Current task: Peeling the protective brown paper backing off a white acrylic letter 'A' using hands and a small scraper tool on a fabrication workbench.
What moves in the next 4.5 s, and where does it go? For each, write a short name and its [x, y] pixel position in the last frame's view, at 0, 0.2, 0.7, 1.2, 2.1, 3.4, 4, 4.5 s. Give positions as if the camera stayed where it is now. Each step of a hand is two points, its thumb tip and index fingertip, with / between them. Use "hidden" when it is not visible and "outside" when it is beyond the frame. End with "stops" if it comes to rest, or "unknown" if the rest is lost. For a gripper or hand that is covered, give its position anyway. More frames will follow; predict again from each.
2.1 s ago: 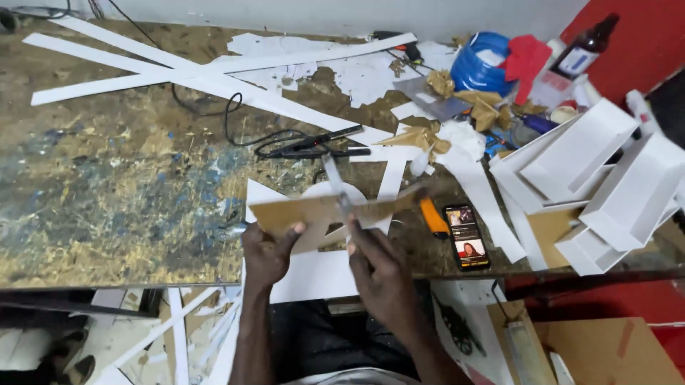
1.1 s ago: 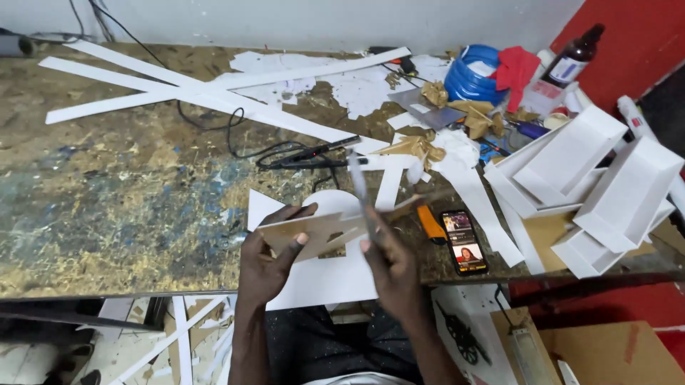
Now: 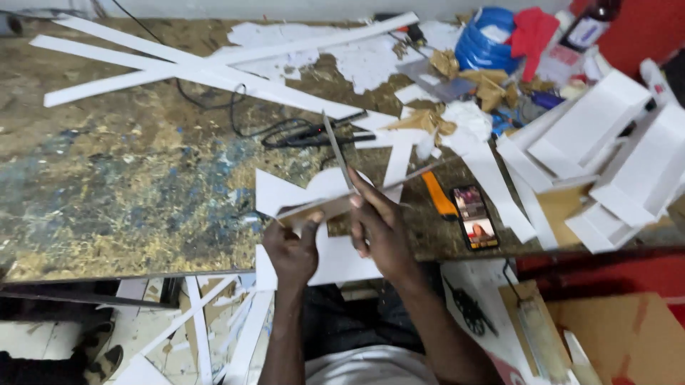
brown paper-backed acrylic letter A: [334, 207] [334, 199] [335, 197] [346, 172] [362, 198] [338, 193] [340, 192] [336, 201]
flat metal file: [338, 155] [349, 172] [347, 157] [334, 178] [387, 170] [369, 136] [359, 148] [372, 162]
left hand: [320, 214]/[310, 215] [316, 206]/[311, 207] [311, 204]/[307, 206] [318, 188]/[326, 179] [348, 200]/[359, 189] [340, 197]/[346, 185] [335, 195]/[341, 178] [316, 212]/[332, 202]
right hand: [355, 201]/[348, 169] [354, 224]/[356, 191] [361, 207]/[357, 169] [347, 251]/[349, 206] [394, 242]/[400, 198] [377, 193]/[373, 163] [368, 190]/[366, 159] [379, 217]/[381, 183]

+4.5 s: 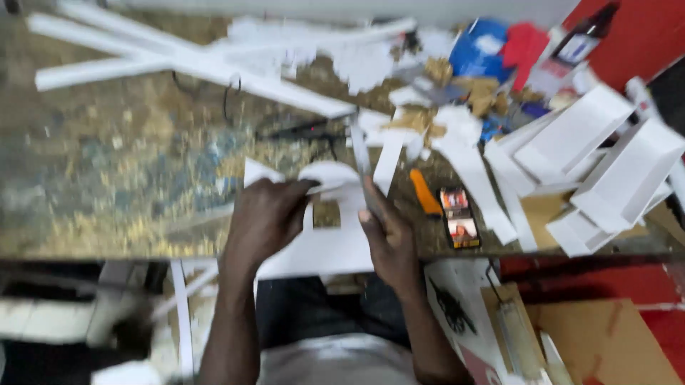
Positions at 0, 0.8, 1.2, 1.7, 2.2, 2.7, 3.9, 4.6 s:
brown paper-backed acrylic letter A: [323, 190] [309, 158] [257, 146] [304, 160] [311, 173] [328, 177] [334, 181] [333, 182]
flat metal file: [361, 155] [440, 154] [392, 178] [355, 168] [378, 138] [380, 138] [366, 145] [351, 143]
left hand: [303, 201]/[319, 191] [299, 180]/[280, 161] [309, 167]/[276, 164] [335, 180]/[319, 177] [335, 192]/[326, 189] [342, 175]/[330, 135] [336, 163]/[337, 151] [336, 160]/[332, 146]
right hand: [365, 210]/[369, 176] [418, 193]/[407, 188] [372, 207]/[396, 180] [349, 199]/[356, 170] [359, 178]/[361, 159] [359, 174]/[352, 170] [360, 182]/[369, 157] [349, 191]/[354, 163]

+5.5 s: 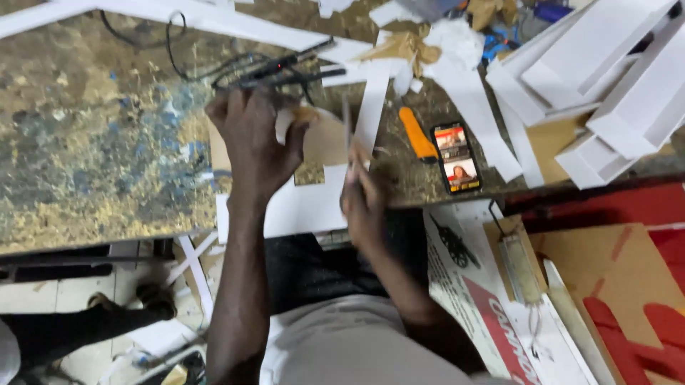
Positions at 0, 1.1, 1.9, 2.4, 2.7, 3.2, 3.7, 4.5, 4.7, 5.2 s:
brown paper-backed acrylic letter A: [317, 137] [273, 126] [250, 126] [231, 140] [193, 130] [234, 13] [150, 75] [75, 93] [116, 82] [80, 77]
flat metal file: [349, 134] [351, 86] [346, 112] [347, 130] [351, 121] hidden hidden [333, 128] [314, 123] [343, 146]
left hand: [310, 116]/[292, 107] [304, 163]/[280, 146] [303, 143]/[279, 140] [288, 149]/[257, 146] [248, 141]/[198, 132] [295, 85]/[222, 16] [292, 176]/[291, 168] [276, 150]/[263, 141] [300, 151]/[291, 147] [280, 153]/[259, 136]
right hand: [351, 174]/[353, 154] [342, 126]/[334, 117] [351, 160]/[354, 123] [348, 170]/[346, 139] [361, 161]/[359, 134] [319, 175]/[330, 199] [300, 183]/[303, 203] [345, 169]/[336, 138] [339, 191]/[329, 159] [359, 188]/[352, 157]

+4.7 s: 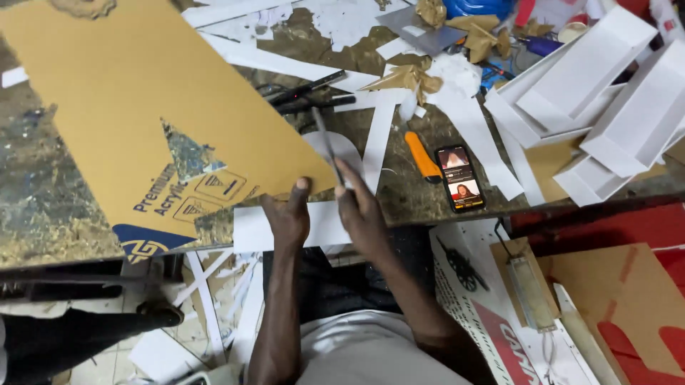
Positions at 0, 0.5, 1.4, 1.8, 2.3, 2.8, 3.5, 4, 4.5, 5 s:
brown paper-backed acrylic letter A: [161, 112] [134, 108] [250, 96] [309, 108] [288, 127] [284, 135] [307, 180] [335, 162] [338, 165] [339, 168]
flat metal file: [327, 148] [353, 168] [352, 169] [359, 177] [369, 186] [425, 160] [315, 162] [292, 124] [289, 139] [286, 131]
left hand: [315, 172]/[305, 170] [297, 173]/[278, 159] [328, 191]/[307, 210] [296, 187]/[288, 177] [259, 160]/[266, 159] [249, 153]/[260, 172] [292, 160]/[283, 136] [304, 147]/[299, 149] [299, 157]/[295, 153] [300, 160]/[297, 160]
right hand: [350, 209]/[340, 180] [368, 207]/[361, 179] [358, 184]/[351, 159] [356, 187]/[367, 203] [368, 197]/[380, 170] [399, 196]/[431, 164] [324, 206]/[323, 163] [304, 194]/[304, 150] [302, 208]/[304, 167] [305, 195]/[298, 148]

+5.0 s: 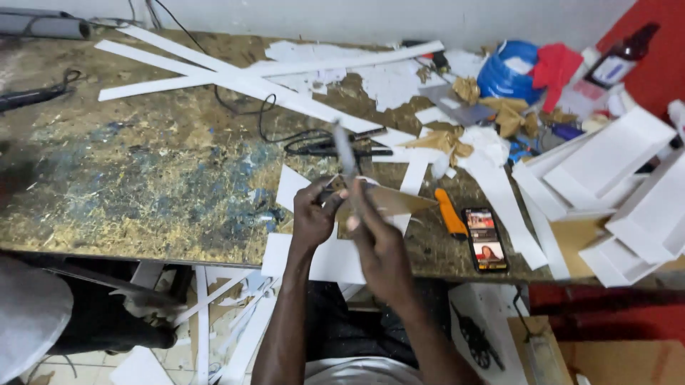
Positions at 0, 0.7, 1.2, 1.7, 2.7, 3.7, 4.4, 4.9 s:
brown paper-backed acrylic letter A: [380, 201] [355, 197] [356, 187] [355, 187] [326, 192] [292, 194] [268, 194] [313, 177]
flat metal file: [347, 160] [386, 159] [392, 157] [386, 155] [389, 164] [367, 174] [380, 187] [442, 172]
left hand: [346, 189]/[344, 188] [337, 193]/[334, 194] [344, 186]/[338, 182] [338, 184]/[329, 177] [378, 213]/[344, 185] [328, 192]/[321, 212] [307, 197]/[297, 211] [322, 179]/[321, 175]
right hand: [354, 218]/[353, 176] [367, 224]/[371, 188] [386, 194]/[394, 165] [383, 200]/[387, 171] [387, 208]/[373, 209] [370, 227]/[372, 197] [386, 235]/[385, 203] [419, 209]/[411, 211]

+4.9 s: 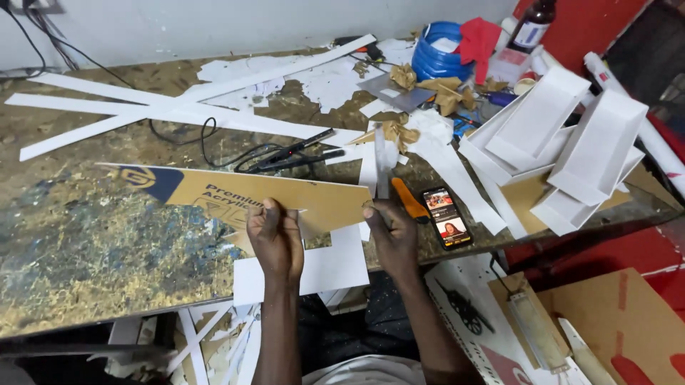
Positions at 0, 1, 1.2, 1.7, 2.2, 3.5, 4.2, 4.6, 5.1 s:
brown paper-backed acrylic letter A: [257, 198] [274, 222] [296, 214] [291, 203] [319, 192] [298, 192] [298, 191] [294, 177] [271, 149]
flat metal file: [381, 166] [398, 128] [385, 123] [283, 145] [288, 160] [316, 113] [337, 171] [359, 181] [301, 218]
left hand: [268, 198]/[267, 193] [285, 232]/[283, 204] [315, 236]/[303, 216] [289, 207]/[289, 195] [284, 194]/[287, 190] [271, 185]/[273, 180] [272, 197]/[267, 198] [273, 205]/[263, 203] [263, 195]/[259, 193]
right hand: [367, 207]/[361, 210] [365, 188]/[356, 184] [366, 185]/[357, 177] [306, 195]/[296, 192] [307, 210]/[301, 180] [321, 229]/[314, 195] [343, 211]/[346, 182] [363, 207]/[365, 187] [318, 258]/[313, 223]

